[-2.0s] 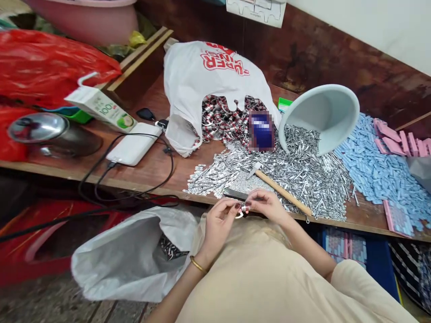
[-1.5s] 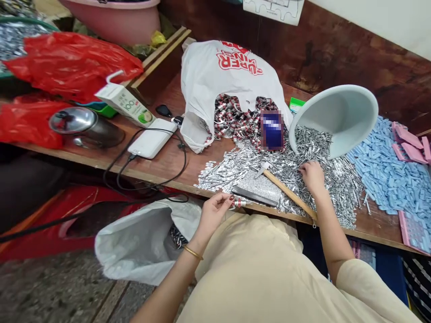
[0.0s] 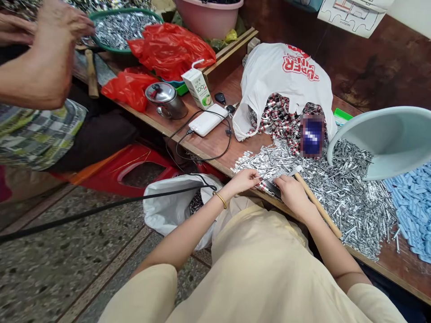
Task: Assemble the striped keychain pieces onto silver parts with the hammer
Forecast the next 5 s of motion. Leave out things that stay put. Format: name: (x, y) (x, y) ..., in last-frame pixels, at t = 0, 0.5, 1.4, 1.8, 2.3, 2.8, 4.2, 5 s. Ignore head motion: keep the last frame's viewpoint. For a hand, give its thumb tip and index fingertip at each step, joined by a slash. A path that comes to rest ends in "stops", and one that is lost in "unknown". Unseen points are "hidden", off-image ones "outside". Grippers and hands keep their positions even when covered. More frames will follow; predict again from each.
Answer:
wooden-handled hammer: (317, 204) (317, 204) (317, 204) (317, 204) (317, 204) (317, 204) (303, 204) (304, 205)
right hand: (283, 186)/(272, 185) (287, 184)/(280, 185) (265, 178)/(263, 180) (266, 180)/(262, 183) (265, 179)/(261, 181) (266, 179)/(265, 184) (292, 200)/(280, 185) (291, 202)/(280, 186)

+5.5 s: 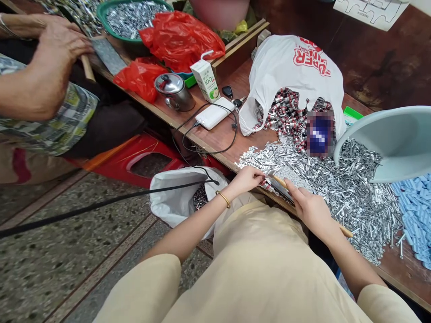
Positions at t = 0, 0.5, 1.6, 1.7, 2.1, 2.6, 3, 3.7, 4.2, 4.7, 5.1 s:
wooden-handled hammer: (307, 202) (318, 198) stops
red-striped metal keychain: (265, 183) (270, 176) (279, 180) (277, 179) (274, 182) (276, 184) (277, 187) (280, 193) (283, 193) (283, 196) (275, 188)
left hand: (261, 178)/(264, 182) (265, 173)/(267, 177) (274, 184)/(276, 183) (273, 185)/(274, 184) (270, 186)/(270, 186) (272, 183)/(275, 184) (271, 185)/(274, 187) (277, 189)/(279, 193) (280, 191)/(282, 191) (282, 191)/(279, 191) (275, 184)/(271, 183)
right hand: (292, 197)/(282, 181) (309, 192)/(302, 178) (290, 181)/(284, 181) (283, 179)/(277, 179) (279, 183)/(274, 182) (280, 184)/(281, 177) (280, 186)/(279, 182) (285, 194)/(281, 190) (288, 195)/(286, 192) (318, 189)/(316, 185) (334, 181)/(332, 184)

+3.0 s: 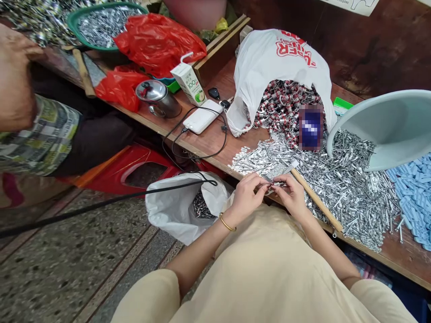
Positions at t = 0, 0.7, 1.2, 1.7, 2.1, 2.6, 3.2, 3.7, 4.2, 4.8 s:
red-striped metal keychain: (271, 187) (273, 192) (277, 192) (278, 195) (270, 187) (262, 184) (260, 180) stops
small silver metal part: hidden hidden hidden hidden (329, 174) (308, 180) (272, 176) (263, 173) (260, 175) hidden
left hand: (265, 185)/(268, 187) (270, 189)/(272, 192) (273, 191)/(275, 191) (276, 190)/(274, 190) (270, 184)/(266, 183) (262, 179)/(259, 180) stops
right hand: (274, 186)/(273, 182) (279, 193)/(274, 190) (281, 194)/(279, 191) (312, 184)/(310, 181) (329, 175)/(327, 177) (307, 185)/(303, 174) (272, 179)/(272, 178) (266, 175)/(260, 177) (265, 176)/(260, 178) (265, 177)/(260, 174)

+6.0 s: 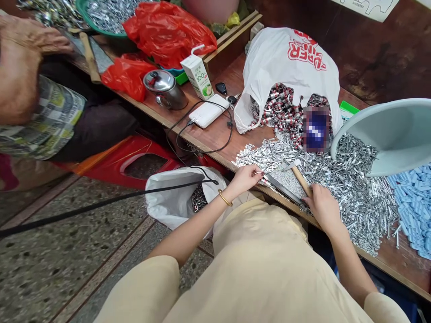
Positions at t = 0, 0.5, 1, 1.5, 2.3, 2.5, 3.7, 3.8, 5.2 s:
wooden-handled hammer: (312, 196) (307, 202) (308, 204) (310, 204) (308, 205) (309, 203) (322, 197) stops
right hand: (306, 194)/(309, 190) (303, 203)/(292, 187) (301, 203)/(288, 186) (304, 203)/(293, 186) (303, 204)/(291, 187) (302, 202)/(292, 186) (336, 171)/(332, 170) (335, 171)/(331, 170) (297, 165)/(293, 164)

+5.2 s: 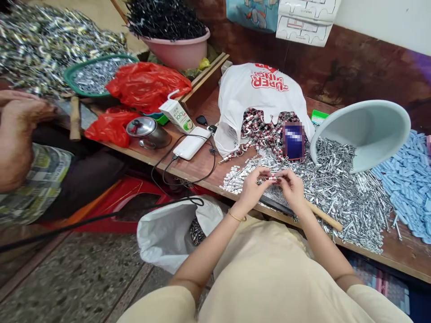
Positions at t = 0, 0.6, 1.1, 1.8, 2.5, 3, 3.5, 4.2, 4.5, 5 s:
red-striped metal keychain: (273, 177) (274, 189) (275, 199) (275, 198) (279, 209) (277, 208) (280, 210) (262, 200) (258, 198) (253, 198)
left hand: (274, 179)/(271, 172) (269, 188)/(267, 191) (273, 201)/(270, 203) (271, 198)/(275, 197) (273, 215)/(283, 213) (273, 206)/(278, 204) (277, 208)/(280, 208) (263, 196)/(259, 197) (259, 193)/(255, 196) (256, 193)/(250, 193)
right hand: (280, 177)/(276, 178) (286, 190)/(282, 190) (282, 198)/(272, 200) (278, 199)/(275, 196) (280, 213)/(279, 211) (280, 210)/(278, 207) (285, 211)/(283, 208) (319, 182)/(311, 185) (316, 183)/(310, 185) (286, 191)/(286, 190)

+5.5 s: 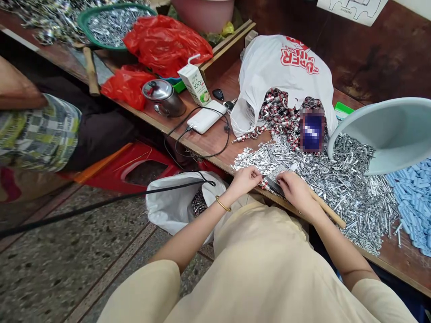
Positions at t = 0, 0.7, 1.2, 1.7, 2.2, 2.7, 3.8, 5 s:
red-striped metal keychain: (263, 184) (265, 187) (279, 189) (281, 190) (283, 197) (278, 198) (261, 188) (261, 182)
left hand: (261, 179)/(259, 179) (261, 183)/(266, 182) (274, 188)/(278, 189) (273, 189)/(279, 190) (276, 196)/(283, 199) (274, 197)/(274, 197) (263, 184)/(259, 184) (264, 179)/(260, 178)
right hand: (280, 181)/(276, 182) (270, 183)/(265, 185) (286, 190)/(281, 190) (286, 193)/(282, 187) (290, 200)/(285, 193) (282, 197)/(279, 196) (286, 177)/(285, 175) (269, 177)/(261, 180)

